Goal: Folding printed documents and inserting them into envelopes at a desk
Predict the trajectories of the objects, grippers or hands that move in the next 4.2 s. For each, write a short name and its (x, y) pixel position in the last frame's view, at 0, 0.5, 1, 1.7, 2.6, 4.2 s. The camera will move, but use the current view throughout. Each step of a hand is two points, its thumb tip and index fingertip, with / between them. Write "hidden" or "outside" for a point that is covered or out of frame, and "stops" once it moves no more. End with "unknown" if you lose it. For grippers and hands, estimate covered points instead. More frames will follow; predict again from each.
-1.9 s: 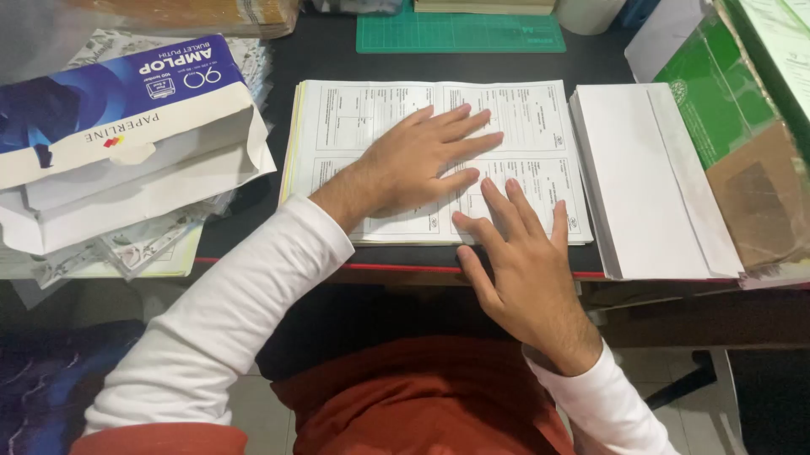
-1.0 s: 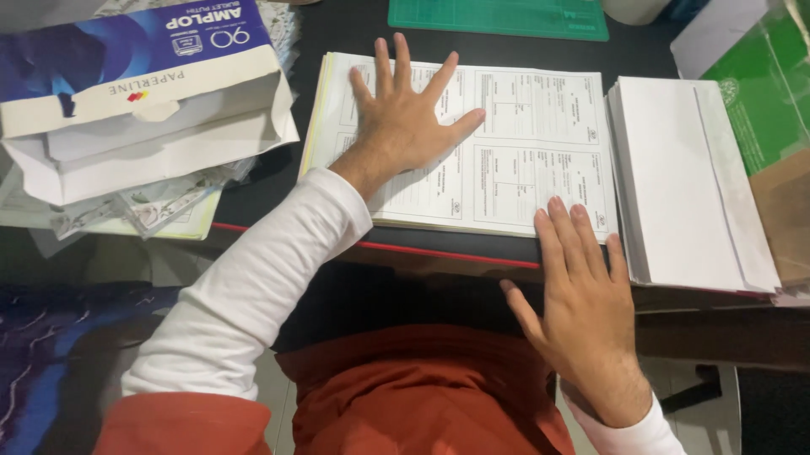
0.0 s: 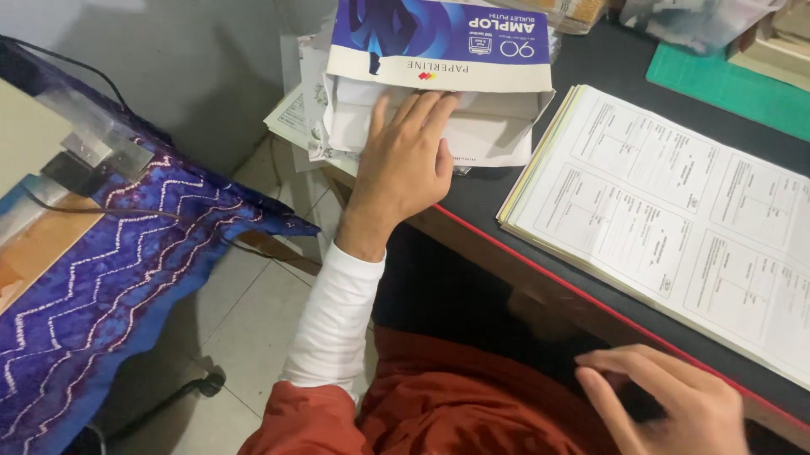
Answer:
white envelope with patterned flap: (437, 106) (441, 122) (623, 303) (635, 318) (652, 326) (690, 194)
left hand: (441, 144)/(455, 100) (433, 113)/(448, 122) (598, 375)/(584, 321) (554, 314)/(540, 287) (565, 321)/(578, 301) (661, 363)/(707, 366)
right hand: (582, 361)/(577, 367) (594, 325)/(587, 339) (617, 333)/(615, 374) (672, 352)/(714, 303) (628, 368)/(638, 350) (750, 413)/(753, 382)

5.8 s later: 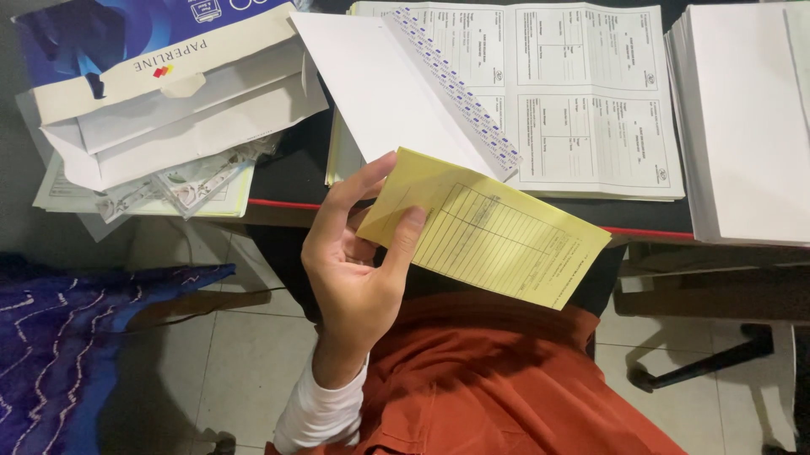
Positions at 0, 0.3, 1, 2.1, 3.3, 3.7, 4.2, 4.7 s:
white envelope with patterned flap: (405, 101) (405, 101) (405, 101) (405, 101) (405, 101) (405, 101) (405, 101) (456, 94)
yellow printed form: (483, 230) (474, 223) (502, 253) (488, 292) (599, 287) (556, 207) (668, 293) (776, 376)
left hand: (415, 211)/(388, 166) (407, 217)/(374, 174) (453, 276)/(429, 202) (458, 285)/(479, 239) (570, 321)/(552, 247) (473, 221)/(482, 205) (450, 233)/(443, 160) (427, 170)/(439, 158)

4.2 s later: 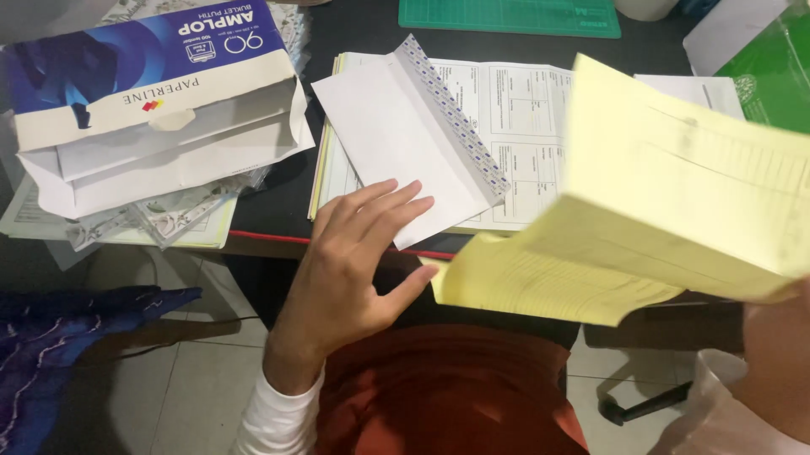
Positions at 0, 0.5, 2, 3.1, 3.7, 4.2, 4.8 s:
white envelope with patterned flap: (408, 139) (419, 147) (732, 186) (752, 181) (751, 169) (736, 168) (735, 168)
yellow printed form: (627, 331) (724, 410) (690, 351) (720, 386) (716, 327) (725, 324) (696, 277)
left hand: (429, 268)/(424, 200) (408, 210)/(420, 200) (694, 207)/(680, 135) (737, 327)/(743, 145) (743, 300)/(730, 151) (714, 291)/(723, 172) (619, 294)/(596, 188)

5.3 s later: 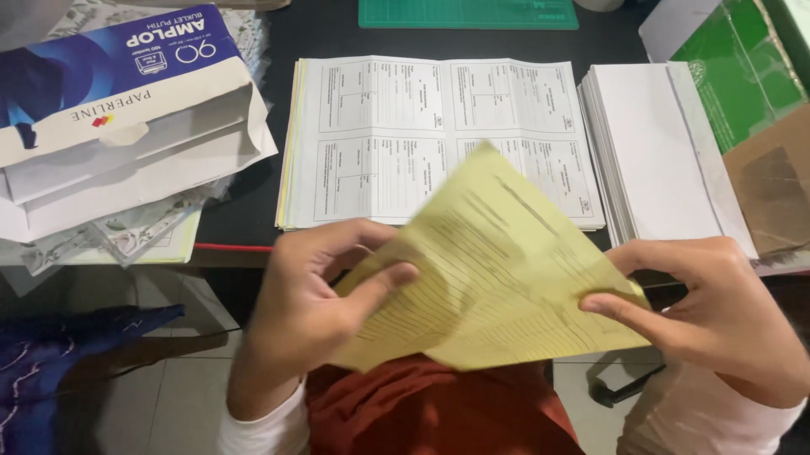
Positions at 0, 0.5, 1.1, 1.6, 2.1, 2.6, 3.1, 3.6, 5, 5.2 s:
yellow printed form: (481, 278) (407, 292) (524, 167) (530, 187) (504, 135) (457, 137) (451, 139) (451, 149) (456, 143) (456, 142)
left hand: (414, 275)/(414, 253) (332, 289)/(339, 256) (250, 279)/(180, 250) (443, 309)/(434, 285) (336, 231)/(294, 187) (335, 183)/(342, 169) (479, 186)/(446, 113) (538, 71)/(510, 52) (528, 89)/(524, 69) (527, 89)/(524, 64)
right hand: (589, 310)/(586, 285) (538, 347)/(526, 277) (651, 207)/(671, 193) (658, 189)/(624, 138) (685, 202)/(699, 177) (606, 156)/(606, 134) (494, 239)/(497, 184) (505, 229)/(501, 189) (494, 225)/(498, 194) (495, 225)/(499, 195)

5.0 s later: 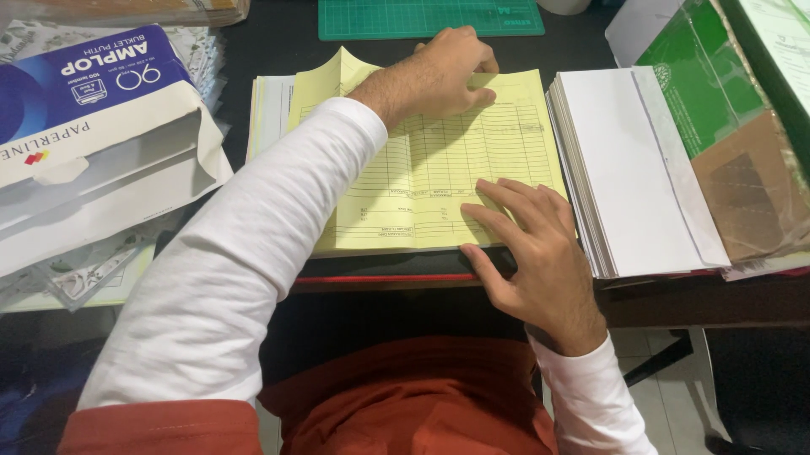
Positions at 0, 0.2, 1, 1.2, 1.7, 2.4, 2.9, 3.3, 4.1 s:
yellow printed form: (424, 158) (424, 157) (412, 159) (407, 156) (412, 159) (413, 157) (415, 154) (418, 157) (420, 160)
left hand: (496, 98)/(491, 78) (495, 98)/(491, 72) (437, 192)/(421, 122) (420, 186)/(398, 111) (366, 137)/(378, 95) (360, 190)/(376, 119) (330, 250)/(345, 91) (329, 251)/(348, 91) (355, 155)/(348, 81)
right hand: (464, 244)/(465, 212) (465, 243)/(466, 213) (460, 245)/(460, 221) (458, 242)/(460, 221) (454, 249)/(463, 221) (452, 244)/(467, 217) (438, 232)/(461, 197) (362, 233)/(335, 215) (354, 244)/(333, 222)

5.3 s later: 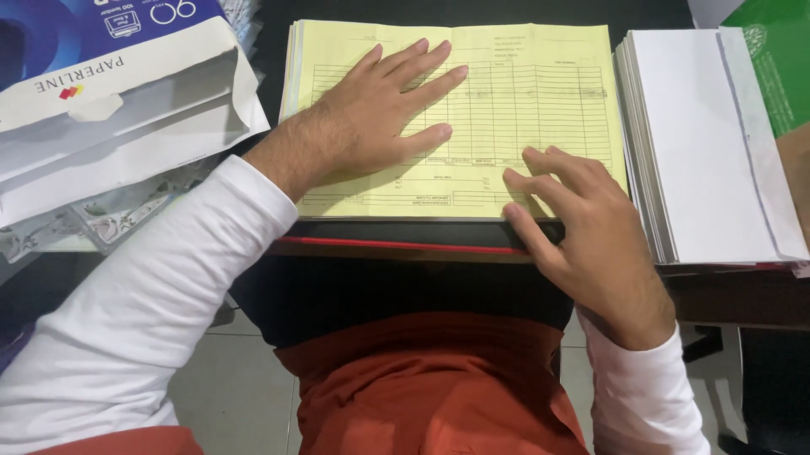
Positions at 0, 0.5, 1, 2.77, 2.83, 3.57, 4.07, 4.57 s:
yellow printed form: (456, 121) (455, 122) (449, 124) (474, 116) stops
white envelope with patterned flap: hidden hidden hidden (47, 193) (49, 205) (429, 268) (434, 273) (424, 249)
left hand: (448, 131)/(464, 69) (499, 136)/(549, 110) (511, 98)/(516, 36) (90, 204)/(113, 198) (110, 226)/(115, 215) (383, 319)/(334, 265) (365, 304)/(357, 283) (362, 313)/(356, 292)
right hand: (506, 206)/(508, 182) (506, 201)/(515, 186) (502, 205)/(516, 190) (508, 178)/(510, 174) (502, 178)/(506, 166) (473, 254)/(465, 221) (479, 261)/(469, 222) (469, 266)/(499, 253)

